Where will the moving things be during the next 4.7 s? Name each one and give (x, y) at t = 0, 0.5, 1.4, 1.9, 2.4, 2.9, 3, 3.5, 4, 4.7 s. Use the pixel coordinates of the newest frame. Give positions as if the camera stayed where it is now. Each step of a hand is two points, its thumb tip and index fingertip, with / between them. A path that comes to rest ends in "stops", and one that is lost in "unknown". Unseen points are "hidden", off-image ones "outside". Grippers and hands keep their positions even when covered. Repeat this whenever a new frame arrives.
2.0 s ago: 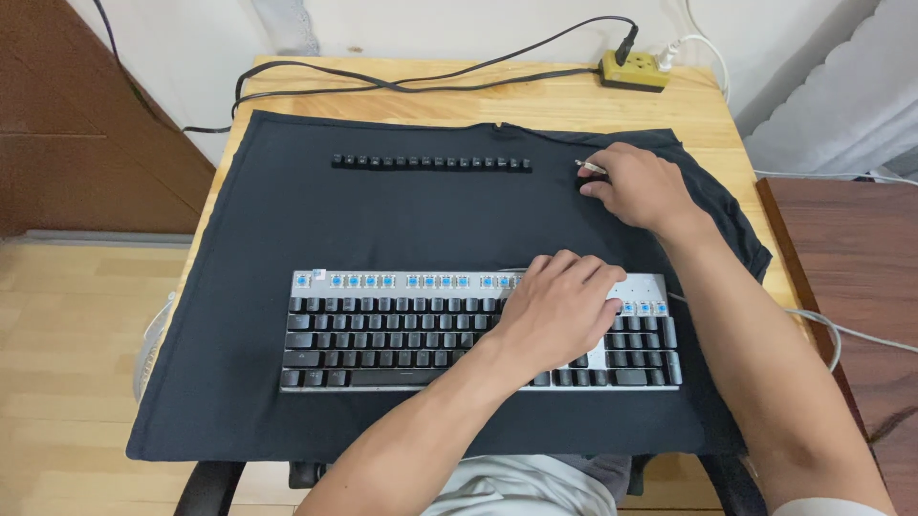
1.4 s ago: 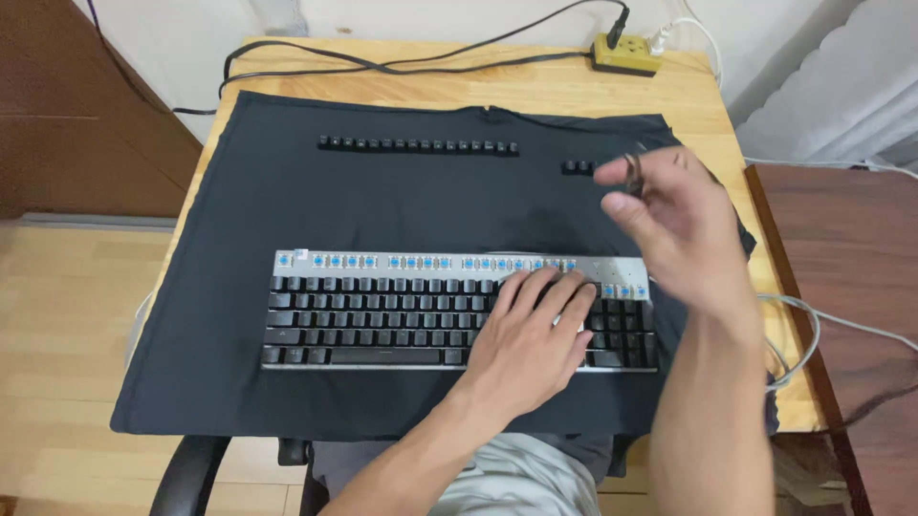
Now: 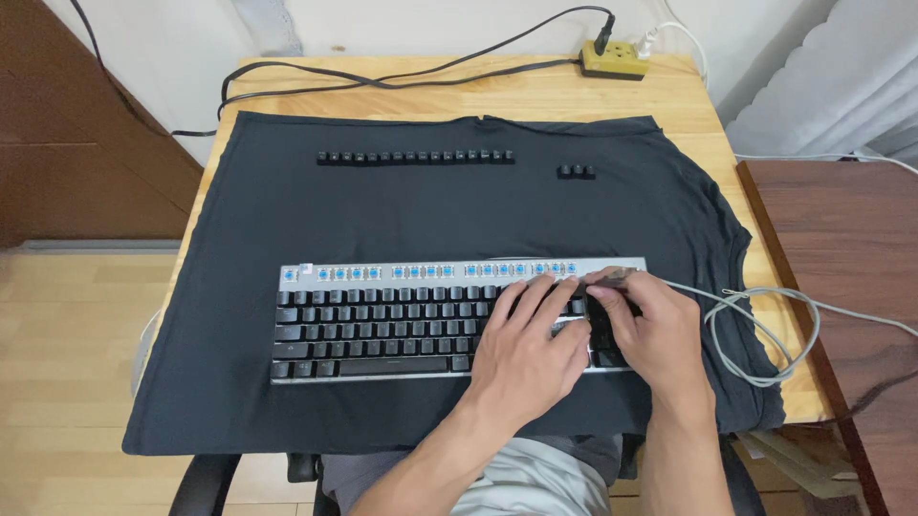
metal prying tool: (610, 277) (621, 274) (613, 302) (621, 308) (614, 307) (618, 328) (612, 331) (611, 238) (562, 151) (560, 151)
black keycap: hidden hidden hidden hidden hidden (582, 298) (570, 300) (578, 236) (560, 162) (552, 163)
left hand: (583, 332)/(582, 327) (585, 335)/(580, 332) (581, 326)/(574, 298) (575, 325)/(571, 300) (577, 322)/(575, 296) (564, 316)/(568, 289) (553, 310)/(561, 285) (560, 310)/(564, 281) (561, 317)/(576, 306) (562, 323)/(575, 309)
right hand: (588, 276)/(593, 282) (602, 272)/(599, 276) (596, 302)/(586, 304) (593, 304)/(585, 308) (587, 298)/(585, 301) (596, 300)/(582, 318) (574, 303)/(567, 297) (582, 239)/(581, 226) (556, 168)/(560, 159) (550, 178)/(560, 150)

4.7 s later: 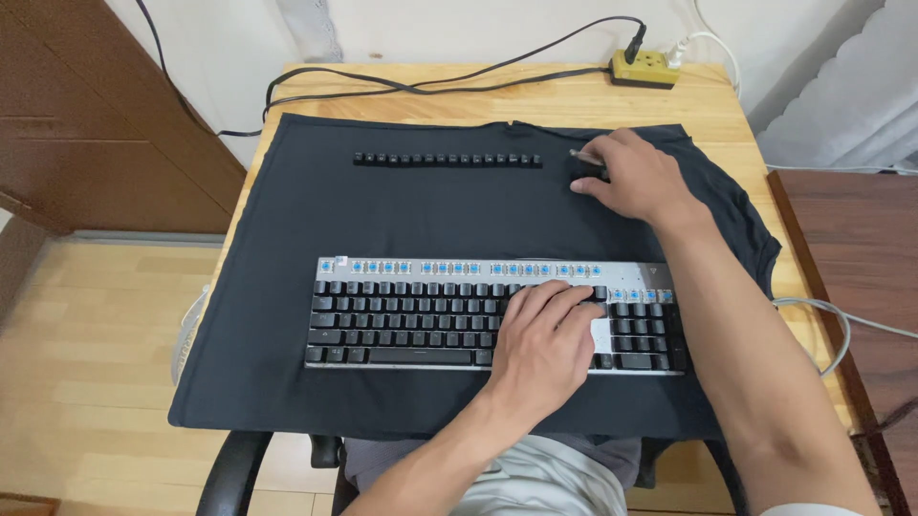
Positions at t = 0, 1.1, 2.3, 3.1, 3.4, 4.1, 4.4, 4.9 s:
metal prying tool: (587, 158) (627, 274) (647, 280) (617, 282) (596, 275) (587, 265) (566, 249) (577, 144)
black keycap: (600, 292) (600, 292) (600, 292) (571, 278) (559, 270) (549, 251) (543, 242) (570, 155)
left hand: (584, 323)/(598, 309) (580, 305)/(580, 281) (577, 303)/(575, 278) (574, 291)/(577, 267) (575, 285)/(575, 267) (542, 260)/(551, 239) (533, 254)/(536, 225) (540, 272)/(545, 239)
right hand: (576, 183)/(587, 157) (607, 275)/(616, 284) (608, 277)/(607, 280) (581, 271)/(576, 272) (573, 266)/(570, 265) (561, 259)/(551, 241) (555, 252)/(544, 235) (570, 162)/(571, 151)

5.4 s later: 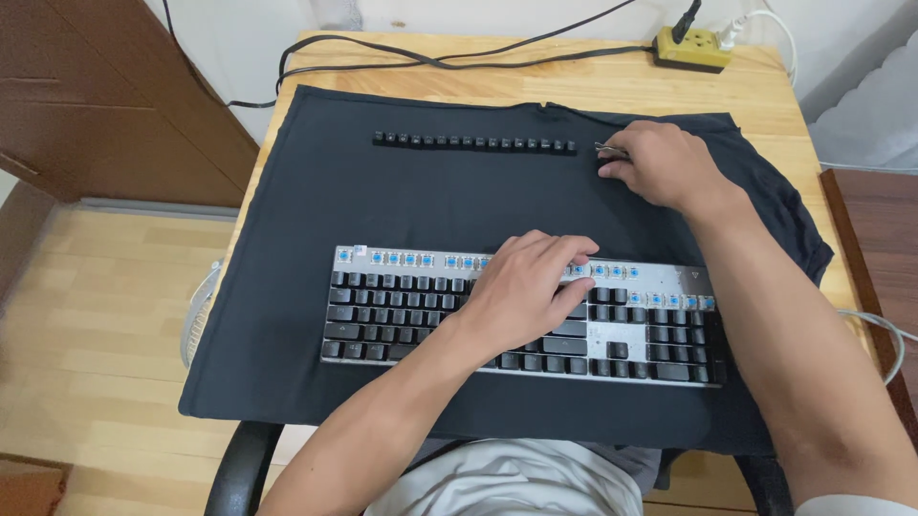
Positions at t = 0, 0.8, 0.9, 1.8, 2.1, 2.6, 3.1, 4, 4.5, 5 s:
metal prying tool: (611, 149) (613, 153) (613, 153) (691, 126) (672, 134) (646, 145) (625, 154) (698, 185) (700, 246) (683, 261)
left hand: (584, 284)/(591, 251) (584, 285)/(592, 251) (584, 285)/(593, 252) (602, 303)/(603, 280) (595, 302)/(597, 279) (595, 301)/(597, 278) (596, 302)/(598, 280) (622, 318)/(642, 304) (615, 321)/(623, 285) (614, 322)/(616, 290)
right hand: (608, 167)/(608, 153) (609, 171)/(613, 152) (610, 172)/(615, 152) (704, 152)/(679, 151) (661, 157)/(637, 148) (638, 155)/(618, 145) (608, 171)/(603, 155) (674, 195)/(644, 189) (671, 262)/(659, 262) (653, 273)/(643, 276)

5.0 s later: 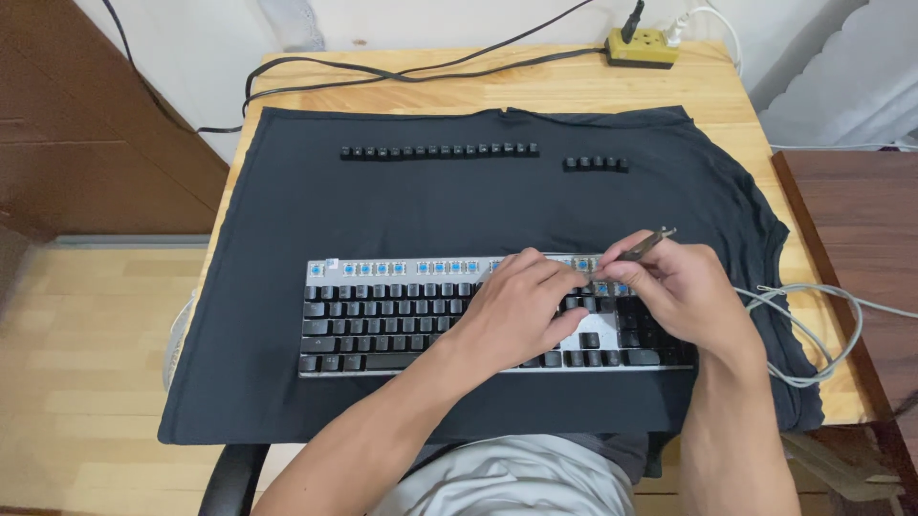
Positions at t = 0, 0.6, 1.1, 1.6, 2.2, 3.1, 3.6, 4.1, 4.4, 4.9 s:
metal prying tool: (640, 249) (635, 260) (616, 279) (600, 273) (609, 277) (629, 283) (641, 303) (613, 285) (624, 250) (632, 127)
black keycap: (587, 288) (587, 288) (587, 288) hidden hidden (576, 283) (569, 276) (565, 261) (587, 234) (611, 137)
left hand: (581, 313)/(581, 282) (572, 310)/(576, 276) (570, 310)/(574, 275) (577, 311)/(569, 279) (578, 311)/(568, 280) (579, 298)/(585, 273) (572, 288)/(577, 264) (556, 270)/(564, 248) (553, 278)/(555, 232) (568, 291)/(577, 279)
right hand: (613, 263)/(605, 266) (600, 276)/(594, 271) (589, 283)/(607, 304) (585, 279)/(592, 290) (589, 273)/(599, 290) (594, 276)/(589, 285) (604, 275)/(609, 293) (580, 269)/(571, 251) (593, 248)/(585, 228) (609, 144)/(612, 134)

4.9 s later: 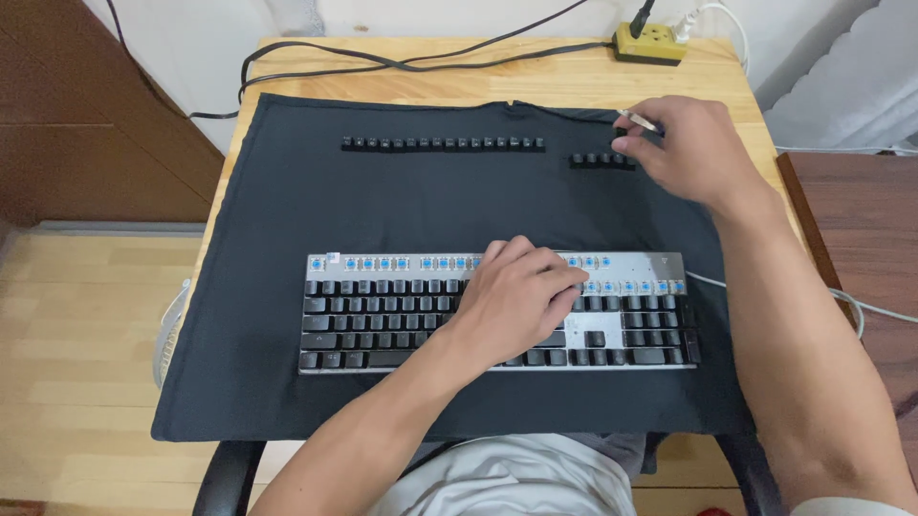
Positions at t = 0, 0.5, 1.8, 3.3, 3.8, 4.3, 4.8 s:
metal prying tool: (643, 123) (583, 134) (633, 227) (599, 276) (627, 273) stops
black keycap: (621, 133) (575, 150) (566, 161) stops
left hand: (576, 289)/(585, 278) (572, 290)/(575, 278) (567, 289)/(573, 277) (559, 289)/(558, 282) (569, 298)/(568, 262) (575, 289)/(578, 266) (570, 292)/(576, 268)
right hand: (619, 140)/(622, 130) (577, 159)/(576, 149) (602, 246)/(612, 233) (577, 275)/(577, 278) (583, 275)/(582, 274) (584, 272)/(584, 272) (590, 269)/(587, 270)

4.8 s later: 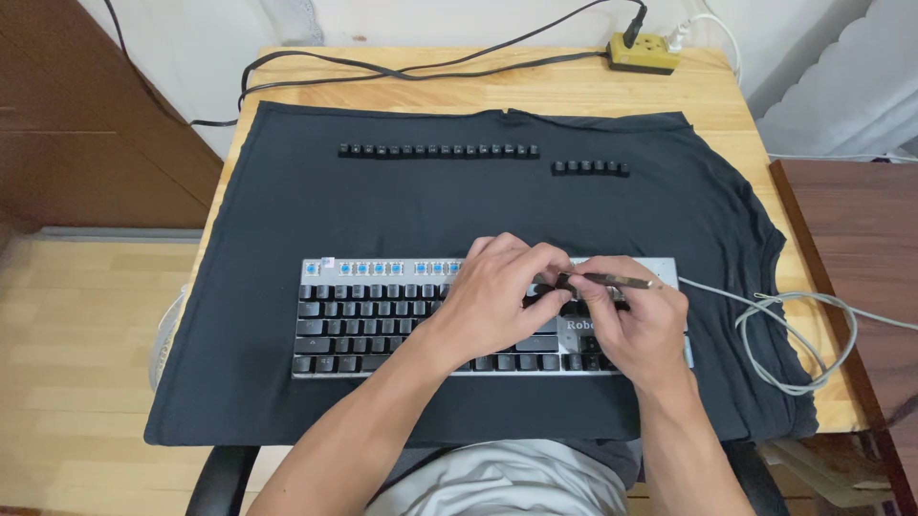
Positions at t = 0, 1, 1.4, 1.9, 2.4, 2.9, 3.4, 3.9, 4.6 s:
metal prying tool: (615, 281) (633, 274) (608, 283) (584, 237) (555, 144) (547, 153) (556, 199) (560, 293) (546, 286)
black keycap: (564, 280) (560, 268) (558, 260) (567, 230) (550, 157) (544, 164) stops
left hand: (560, 296)/(565, 273) (559, 285)/(565, 260) (551, 274)/(556, 253) (542, 265)/(543, 228) (559, 302)/(565, 287) (559, 301)/(565, 289) (541, 295)/(545, 284) (524, 303)/(523, 289) (521, 300)/(517, 284)
right hand: (579, 274)/(576, 274) (609, 251)/(592, 243) (568, 264)/(561, 244) (576, 242)/(565, 223) (555, 164)/(556, 148) (546, 172)/(550, 156) (547, 220)/(553, 211) (551, 307)/(552, 284) (543, 299)/(567, 282)

